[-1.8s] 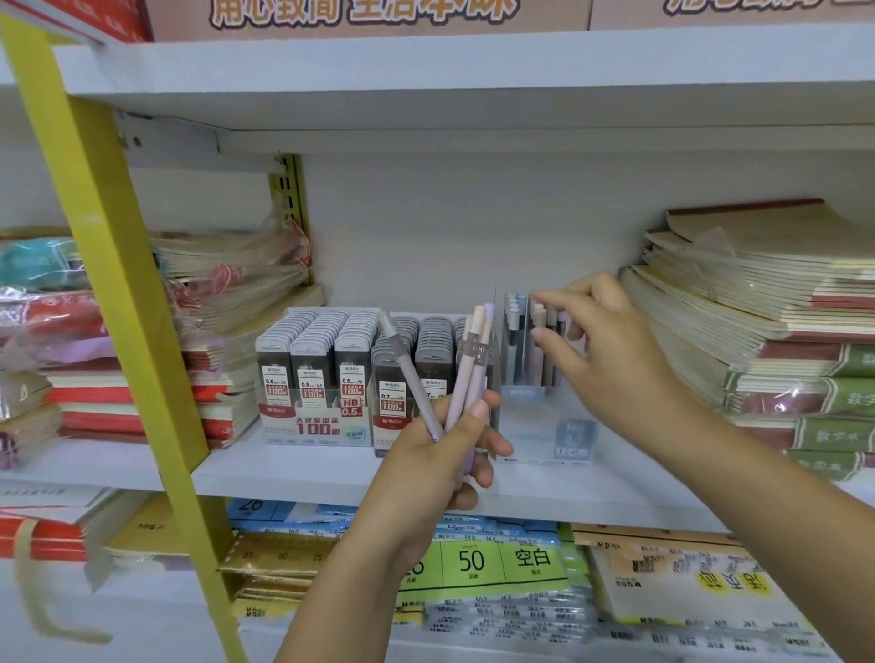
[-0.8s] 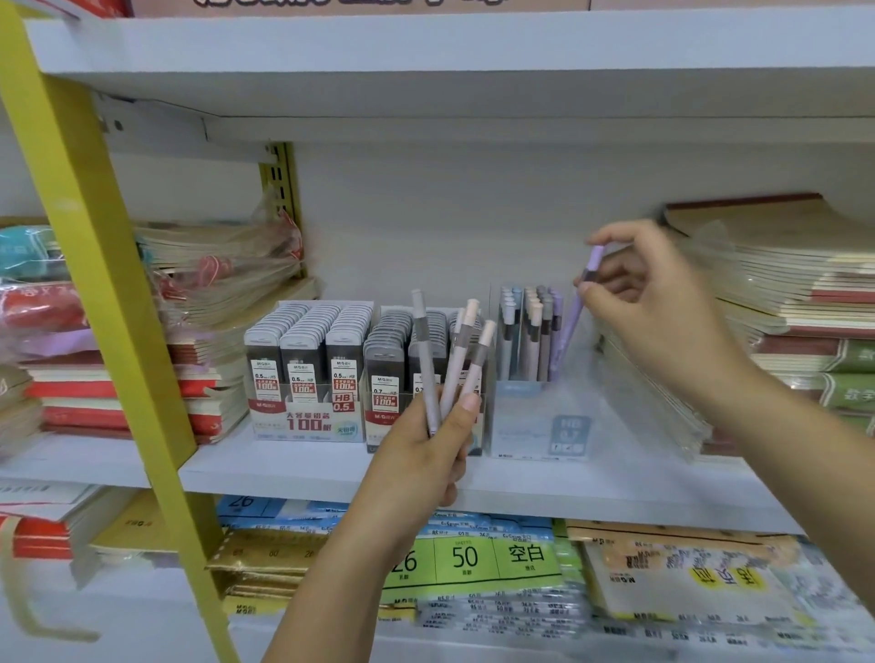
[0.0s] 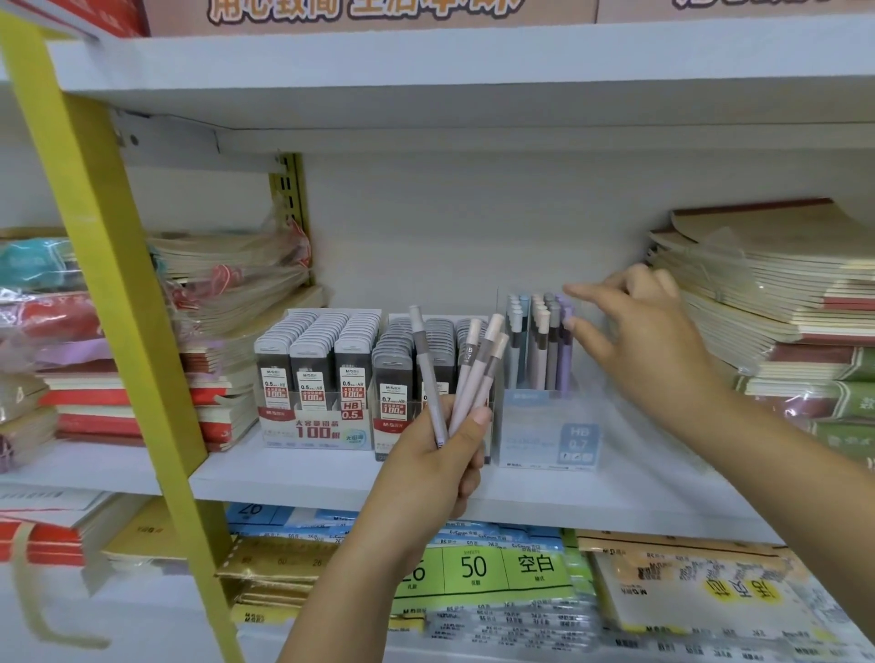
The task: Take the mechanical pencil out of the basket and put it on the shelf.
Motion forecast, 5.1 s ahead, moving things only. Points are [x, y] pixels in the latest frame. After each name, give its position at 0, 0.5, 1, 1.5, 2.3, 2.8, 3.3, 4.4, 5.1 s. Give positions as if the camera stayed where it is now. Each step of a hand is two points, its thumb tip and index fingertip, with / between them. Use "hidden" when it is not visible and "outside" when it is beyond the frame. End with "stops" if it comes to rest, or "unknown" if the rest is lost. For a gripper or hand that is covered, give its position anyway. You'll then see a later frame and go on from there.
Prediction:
pale pink mechanical pencil: [485, 383] [577, 317] [559, 348] hidden hidden hidden hidden hidden hidden
pale pink mechanical pencil: [476, 372] [483, 381] [486, 384] [501, 386] [563, 353] hidden hidden hidden hidden
pale pink mechanical pencil: [465, 372] [469, 373] [474, 379] [486, 376] [469, 375] [486, 368] [582, 323] hidden [552, 378]
gray mechanical pencil: [428, 375] [438, 377] [445, 380] [454, 380] [446, 380] [456, 372] [452, 378] [499, 388] [578, 348]
left hand: [482, 407]/[493, 424] [480, 410]/[507, 415] [483, 412]/[509, 420] [498, 417]/[522, 413] [469, 406]/[487, 421] [483, 402]/[508, 413] [469, 405]/[494, 416] [513, 416]/[532, 426] [513, 425]/[512, 385]
right hand: [571, 318]/[568, 291] [604, 274]/[615, 242] [556, 327]/[552, 292] [508, 355]/[502, 317] [555, 322]/[570, 300] [549, 327]/[542, 299] [589, 291]/[591, 248] [512, 354]/[508, 313] [581, 321]/[587, 297]

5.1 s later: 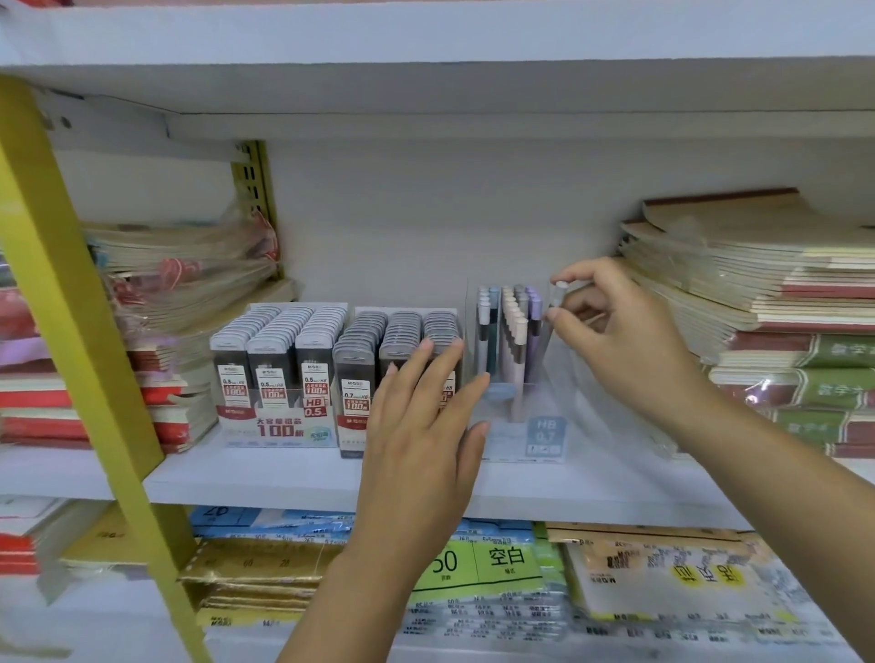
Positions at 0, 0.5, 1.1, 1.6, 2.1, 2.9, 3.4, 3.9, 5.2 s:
gray mechanical pencil: [544, 338] [532, 351] hidden hidden hidden hidden hidden hidden hidden
gray mechanical pencil: hidden hidden outside outside outside outside outside [526, 605] [534, 355]
light blue mechanical pencil: hidden hidden hidden hidden hidden hidden outside [481, 616] [458, 377]
gray mechanical pencil: hidden hidden hidden hidden hidden hidden hidden [478, 574] [444, 367]
purple mechanical pencil: hidden hidden hidden hidden hidden hidden outside [495, 530] [441, 330]
light blue mechanical pencil: hidden hidden hidden hidden hidden hidden outside [457, 559] [410, 358]
whitish gray mechanical pencil: hidden hidden hidden hidden hidden hidden outside [434, 578] [402, 379]
left hand: [478, 417]/[478, 376] [475, 424]/[480, 375] outside outside outside outside outside [489, 662]/[486, 614] [460, 414]/[457, 402]
right hand: [547, 310]/[552, 286] [524, 329]/[539, 303] outside/[515, 661] outside outside outside outside [528, 591]/[513, 578] [529, 335]/[532, 311]

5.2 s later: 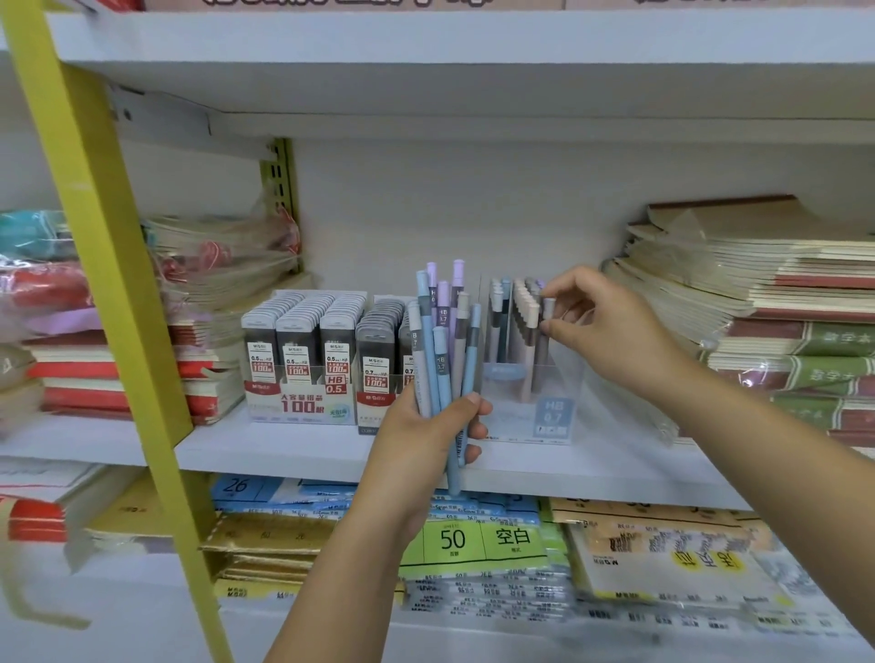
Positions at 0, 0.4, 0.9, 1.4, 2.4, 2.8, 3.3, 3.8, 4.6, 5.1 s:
light blue mechanical pencil: [472, 358] [485, 357] [517, 324] [506, 302] hidden hidden hidden hidden hidden hidden
gray mechanical pencil: [459, 349] [466, 349] [460, 341] [437, 329] [474, 336] [515, 289] [505, 306] [546, 263] [546, 332] hidden
purple mechanical pencil: [457, 314] [460, 314] [457, 303] [427, 302] [459, 316] [448, 322] [437, 321] [444, 324] [468, 331] [502, 329]
light blue mechanical pencil: [446, 396] [450, 398] [446, 387] [425, 375] [438, 376] [429, 375] [419, 370] [424, 374] [449, 377] [472, 369]
purple mechanical pencil: [443, 325] [442, 320] [437, 313] [414, 327] [430, 332] [418, 336] [405, 338] [413, 337] [439, 344] [463, 351]
purple mechanical pencil: [433, 308] [435, 304] [431, 296] [429, 298] [423, 301] [410, 309] [404, 307] [412, 310] [438, 314] [467, 319]
light blue mechanical pencil: hidden hidden hidden hidden hidden hidden [393, 341] [401, 345] [425, 350] [446, 351]
light blue mechanical pencil: [428, 339] [432, 340] [427, 333] [403, 326] [417, 327] [395, 331] [376, 335] [384, 335] [407, 340] [428, 341]
whitish gray mechanical pencil: [420, 358] [421, 360] [416, 356] [393, 347] [406, 352] [390, 357] [375, 363] [383, 364] [406, 367] [425, 369]
left hand: [473, 392]/[470, 381] [485, 395]/[482, 389] [486, 387]/[481, 384] [450, 372]/[444, 374] [463, 378]/[466, 382] [452, 373]/[459, 382] [435, 368]/[440, 390] [439, 373]/[444, 389] [469, 379]/[469, 396] [485, 389]/[490, 410]
right hand: [538, 323]/[542, 300] [550, 304]/[539, 288] [529, 288]/[545, 253] [511, 266]/[515, 246] [495, 277]/[480, 269] [540, 240]/[543, 213] [503, 276]/[502, 253] [558, 206]/[565, 178] [541, 306]/[551, 288] [510, 285]/[506, 258]

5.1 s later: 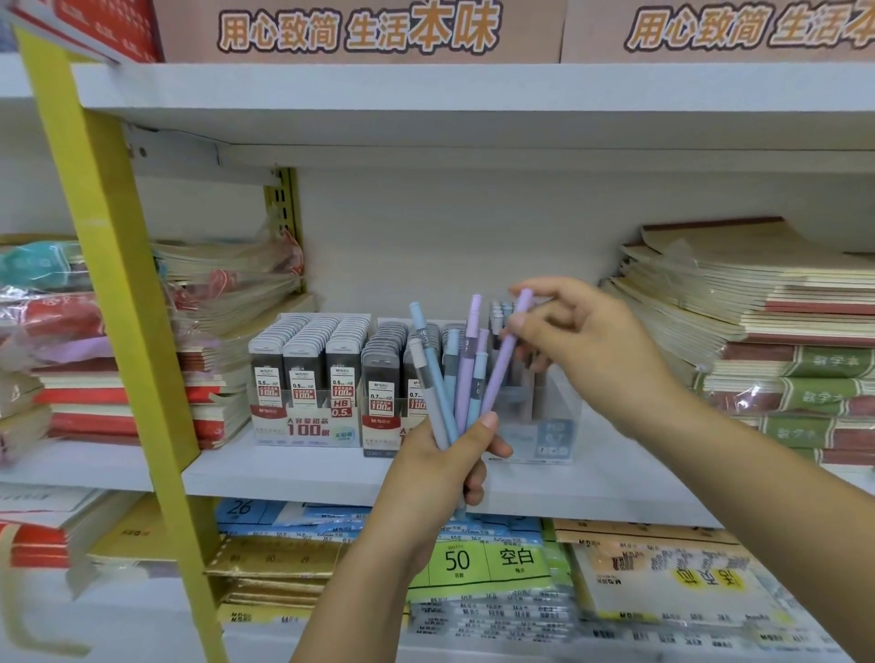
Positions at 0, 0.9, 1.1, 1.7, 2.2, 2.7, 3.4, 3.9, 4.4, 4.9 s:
purple mechanical pencil: [505, 355] [558, 355] [553, 360] hidden hidden hidden hidden hidden hidden hidden
light blue mechanical pencil: [476, 394] [476, 400] [479, 395] [497, 401] [511, 331] [503, 348] [499, 342] [503, 352] stops
purple mechanical pencil: [466, 376] [461, 370] [459, 368] [481, 370] [439, 364] [439, 366] [444, 369] [454, 369] [537, 331] [565, 346]
purple mechanical pencil: [470, 344] [457, 346] [457, 338] [479, 344] [431, 348] [431, 353] [436, 357] [446, 356] [467, 362] [457, 363]
light blue mechanical pencil: [450, 376] [442, 373] [440, 372] [456, 374] [413, 372] [413, 373] [417, 376] [421, 376] [433, 382] [434, 383]
light blue mechanical pencil: [432, 366] [422, 368] [418, 364] [437, 370] [392, 364] [393, 365] [398, 368] stops
whitish gray mechanical pencil: [429, 394] [422, 392] [419, 391] [431, 395] [389, 388] [392, 389] [397, 392] [394, 391] [401, 394] [401, 395]
left hand: [488, 413]/[494, 433] [483, 411]/[494, 427] [488, 412]/[498, 410] [506, 419]/[514, 413] [454, 404]/[467, 402] [446, 407]/[458, 402] [449, 411]/[461, 405] [459, 414]/[470, 405] [464, 412]/[484, 415] [459, 412]/[479, 410]
right hand: [512, 313]/[508, 287] [554, 327]/[560, 310] [553, 336]/[550, 320] [496, 370]/[497, 342] [516, 298]/[519, 277] [505, 305]/[507, 296] [497, 299]/[502, 292] [513, 272]/[501, 286] [565, 276]/[565, 262] [563, 323]/[567, 312]

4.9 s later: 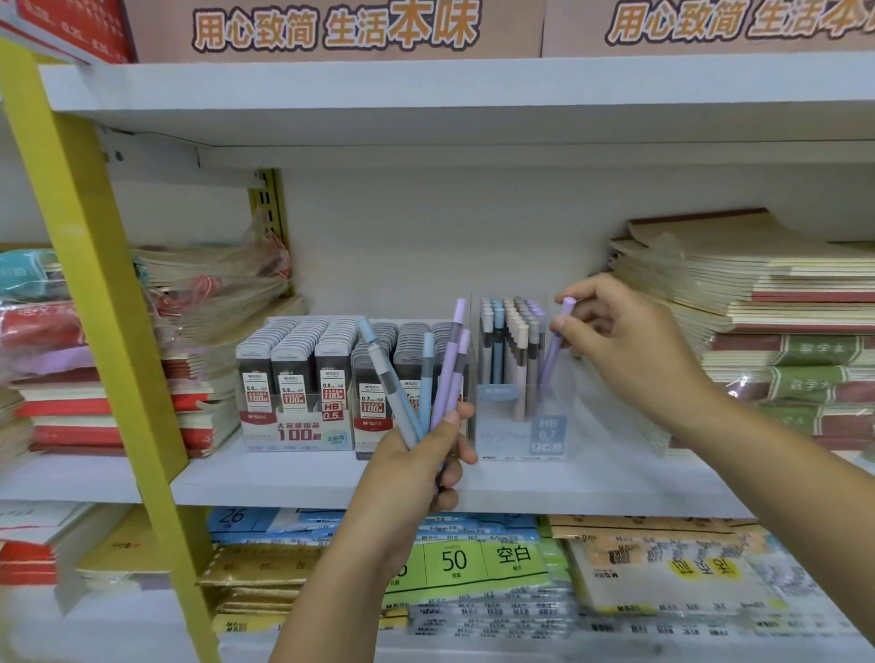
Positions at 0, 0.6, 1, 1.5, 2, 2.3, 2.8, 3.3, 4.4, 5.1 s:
purple mechanical pencil: [555, 342] [547, 364] hidden hidden hidden hidden hidden hidden hidden hidden
purple mechanical pencil: [457, 376] [462, 377] [487, 380] [566, 339] [547, 361] [545, 376] [545, 376] hidden hidden hidden
purple mechanical pencil: [448, 362] [454, 362] [479, 360] [468, 367] [465, 366] [487, 365] [578, 326] [554, 359] [537, 384] [537, 384]
light blue mechanical pencil: [425, 383] [430, 384] [453, 382] [446, 385] [443, 385] [461, 385] [465, 375] [457, 366] [496, 342] [499, 349]
light blue mechanical pencil: [390, 375] [394, 373] [413, 374] [413, 374] [409, 372] [423, 370] [435, 391] [423, 385] [408, 378] [405, 378]
whitish gray mechanical pencil: [392, 396] [395, 395] [412, 397] [414, 398] [413, 396] [427, 397] [446, 391] [435, 388] [419, 375] [420, 371]
left hand: [452, 412]/[472, 408] [457, 412]/[477, 406] [484, 415]/[506, 410] [469, 412]/[492, 412] [467, 412]/[488, 408] [484, 416]/[508, 409] [467, 411]/[472, 421] [456, 406]/[464, 417] [421, 395]/[446, 392] [422, 391]/[448, 386]
right hand: [553, 319]/[557, 307] [546, 335]/[555, 327] [487, 353]/[483, 328] [564, 301]/[565, 283] [537, 337]/[543, 318] [514, 323]/[512, 298] [581, 294]/[579, 264] [544, 338]/[553, 309] [485, 303]/[489, 291] [503, 306]/[492, 317]

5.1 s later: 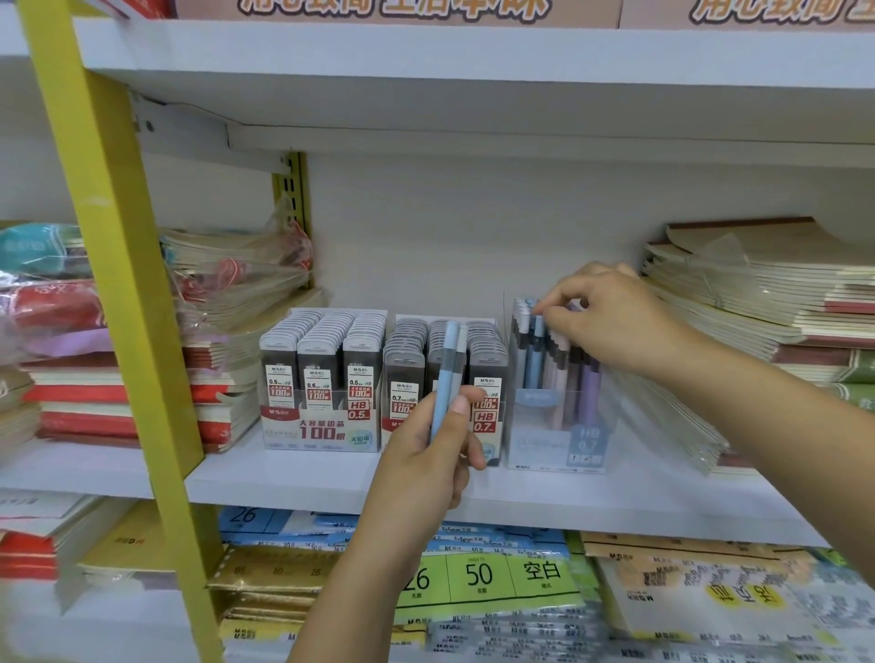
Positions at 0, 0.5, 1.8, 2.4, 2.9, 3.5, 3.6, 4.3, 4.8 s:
light blue mechanical pencil: [444, 379] [475, 384] [538, 361] hidden hidden hidden hidden hidden hidden
whitish gray mechanical pencil: [458, 372] [489, 379] [463, 377] [572, 304] [538, 348] [525, 356] [525, 356] hidden hidden
left hand: [461, 393]/[491, 389] [486, 404]/[516, 409] [455, 406]/[489, 408] [517, 412]/[511, 367] [523, 433]/[516, 377] [520, 442]/[522, 385] [507, 487]/[515, 438] outside outside
right hand: [544, 307]/[532, 318] [480, 353]/[475, 337] [533, 321]/[543, 314] [600, 252]/[600, 226] [533, 315]/[527, 301] [553, 318]/[531, 287] [585, 347]/[561, 309] outside outside

